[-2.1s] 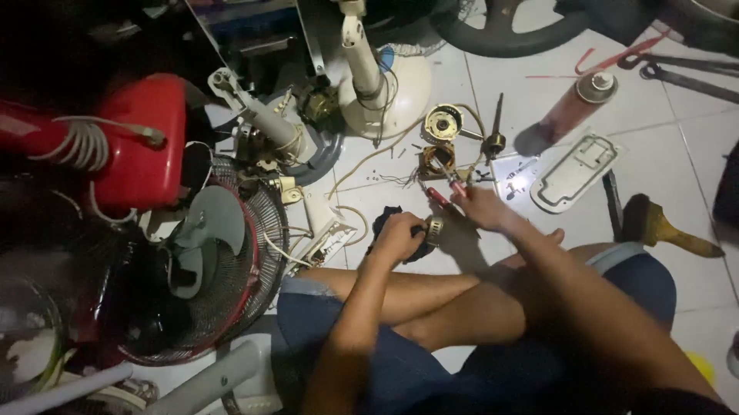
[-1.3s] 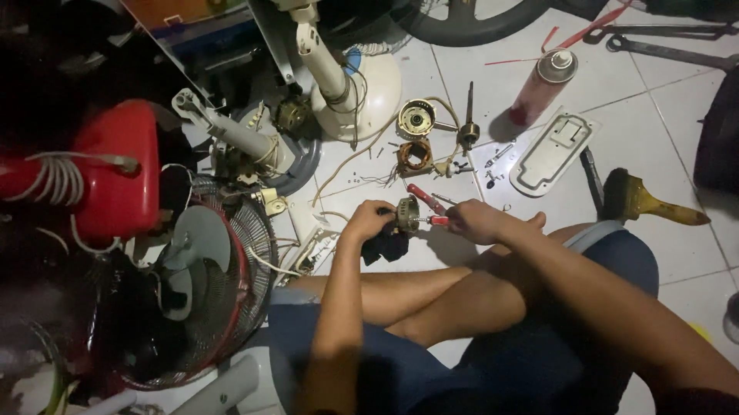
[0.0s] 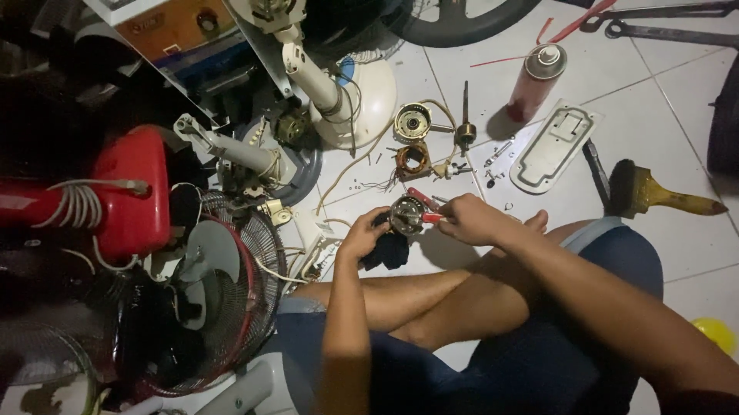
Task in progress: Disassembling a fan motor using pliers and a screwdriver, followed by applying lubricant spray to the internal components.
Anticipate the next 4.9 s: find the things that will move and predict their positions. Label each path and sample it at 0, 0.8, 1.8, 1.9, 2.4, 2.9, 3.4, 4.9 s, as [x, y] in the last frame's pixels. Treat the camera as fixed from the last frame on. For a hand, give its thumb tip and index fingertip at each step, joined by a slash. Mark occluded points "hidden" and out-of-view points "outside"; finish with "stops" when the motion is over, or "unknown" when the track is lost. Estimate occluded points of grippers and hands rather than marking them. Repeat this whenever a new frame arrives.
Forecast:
right hand: [443, 226]/[445, 219] [440, 229]/[440, 222] [443, 234]/[447, 227] [443, 233]/[448, 226] [443, 233]/[449, 227] [437, 232]/[447, 230] [437, 220]/[454, 236] [434, 224]/[446, 230]

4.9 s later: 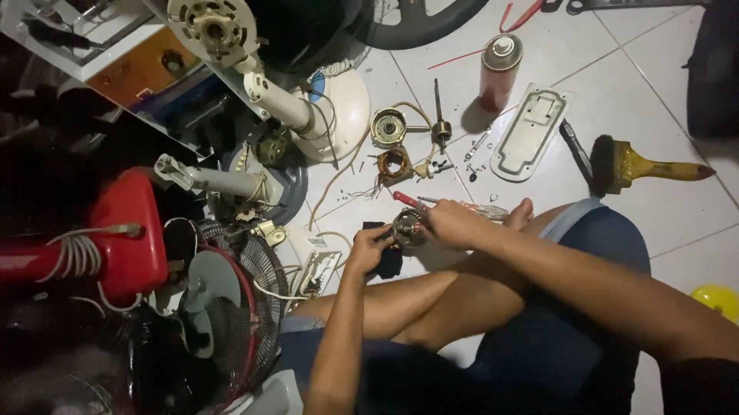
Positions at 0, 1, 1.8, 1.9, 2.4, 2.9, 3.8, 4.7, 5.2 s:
round metal motor end housing: [409, 228] [413, 231] [410, 228] [409, 227] [409, 226] [411, 226] [429, 240] [440, 191] [444, 187]
short red-handled screwdriver: [419, 227] [430, 221] [426, 224] [426, 223] [421, 227] [437, 213] [419, 207] [476, 152] [484, 148]
black cloth rag: [387, 258] [389, 259] [390, 259] [391, 258] [390, 259] [393, 261] [393, 252] [396, 250] [406, 242]
left hand: [396, 242]/[396, 229] [396, 243]/[398, 229] [395, 241]/[395, 228] [394, 241]/[395, 228] [394, 242]/[394, 229] [394, 237]/[396, 223] [393, 225]/[396, 211] [414, 237]/[381, 225] [409, 249]/[380, 233]
right hand: [424, 229]/[437, 233] [426, 210]/[433, 212] [432, 230]/[422, 223] [435, 230]/[420, 221] [429, 228]/[430, 223] [439, 218]/[452, 214] [438, 227]/[426, 207] [456, 186]/[469, 178] [460, 181]/[474, 176]

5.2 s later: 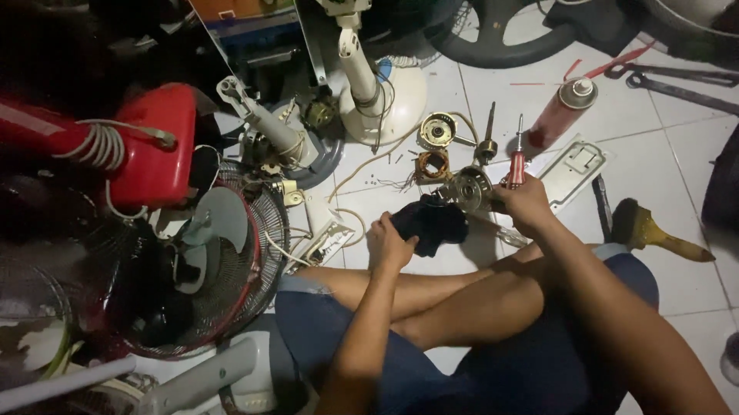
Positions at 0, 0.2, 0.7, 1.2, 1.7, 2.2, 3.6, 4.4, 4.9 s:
round metal motor end housing: [469, 189] [467, 186] [433, 206] [431, 220] [426, 219] [441, 225] stops
short red-handled screwdriver: [517, 164] [512, 163] [476, 190] [464, 203] [452, 205] [464, 237] [460, 235] [456, 228] [455, 228]
black cloth rag: [428, 225] [421, 222] [401, 228] [404, 211] [432, 217] stops
left hand: [415, 239]/[390, 217] [416, 238]/[391, 227] [410, 217]/[409, 215] [414, 221]/[410, 213] [418, 223]/[403, 216] [427, 220]/[422, 210] [435, 232]/[422, 214] [434, 225]/[431, 215] [434, 224]/[434, 214]
right hand: [486, 187]/[499, 186] [490, 193]/[500, 190] [456, 216]/[464, 215] [443, 232]/[456, 224] [444, 224]/[456, 217] [467, 247]/[473, 233] [464, 251]/[461, 236] [458, 232]/[467, 237] [453, 245]/[459, 245]

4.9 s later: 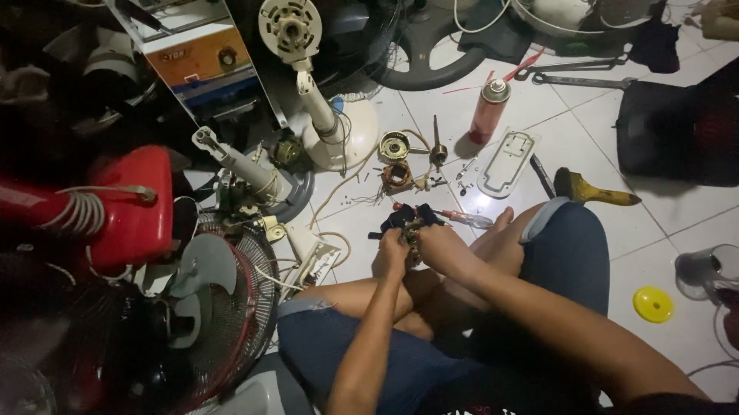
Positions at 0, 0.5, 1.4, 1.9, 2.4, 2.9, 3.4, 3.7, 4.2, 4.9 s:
short red-handled screwdriver: [422, 234] [422, 234] [421, 237] [425, 238] [429, 239] [433, 239] stops
right hand: [424, 246]/[429, 246] [429, 233]/[435, 249] [425, 247]/[431, 252] [430, 254]/[434, 254] [427, 250]/[430, 252] [436, 243]/[444, 247] [439, 243]/[444, 236] [438, 247]/[444, 238] [444, 247]/[451, 244] [430, 249]/[435, 237]

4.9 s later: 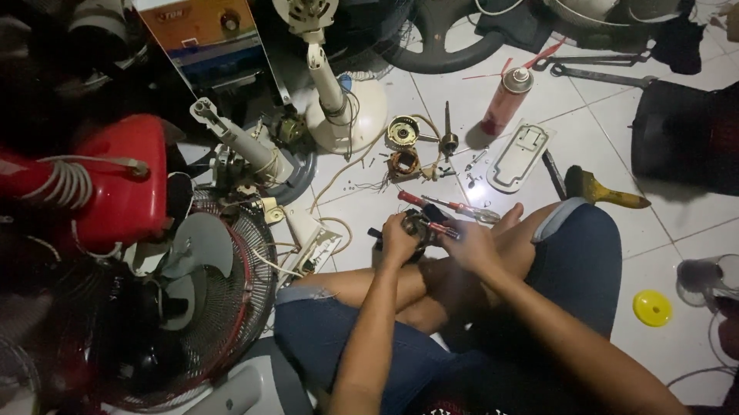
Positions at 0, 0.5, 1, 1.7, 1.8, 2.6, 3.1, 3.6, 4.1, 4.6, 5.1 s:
right hand: [437, 238]/[441, 225] [444, 224]/[448, 230] [441, 230]/[447, 234] [438, 228]/[442, 241] [443, 229]/[445, 240] [441, 234]/[448, 236] [439, 238]/[449, 245] [446, 249]/[445, 241] [439, 238]/[440, 238] [442, 240]/[439, 244] [437, 245]/[441, 250]

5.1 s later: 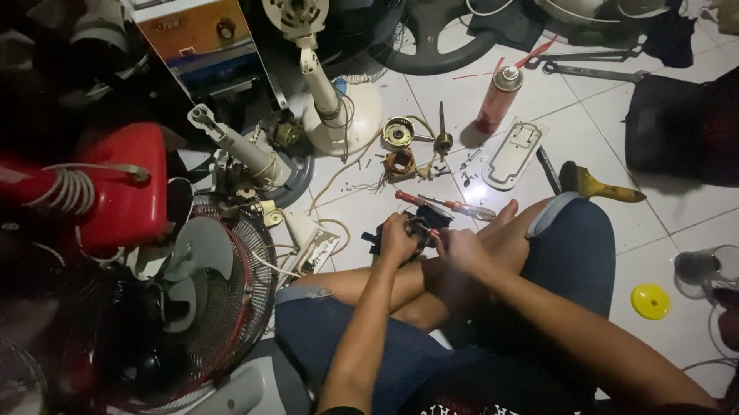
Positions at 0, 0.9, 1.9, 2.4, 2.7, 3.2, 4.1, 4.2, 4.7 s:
round metal motor end housing: [416, 229] [416, 230] [417, 229] [416, 230] [416, 229] [402, 220] [422, 206] [420, 204] [423, 192]
short red-handled screwdriver: [434, 234] [433, 234] [439, 233] [435, 233] [446, 230] [452, 212] hidden hidden hidden
black cloth rag: [430, 217] [430, 217] [430, 217] [430, 217] [430, 217] [430, 217] [430, 217] [430, 217] [377, 188]
left hand: [415, 236]/[409, 220] [415, 234]/[410, 226] [417, 233]/[410, 224] [414, 235]/[407, 222] [415, 234]/[408, 220] [397, 229]/[395, 216] [430, 225]/[414, 205] [400, 210]/[397, 211] [364, 202]/[361, 198]
right hand: [437, 240]/[441, 245] [450, 249]/[443, 233] [442, 237]/[445, 238] [442, 247]/[440, 234] [451, 241]/[450, 228] [474, 229]/[472, 218] [421, 220]/[425, 191] [426, 210]/[425, 190] [443, 184]/[435, 192]

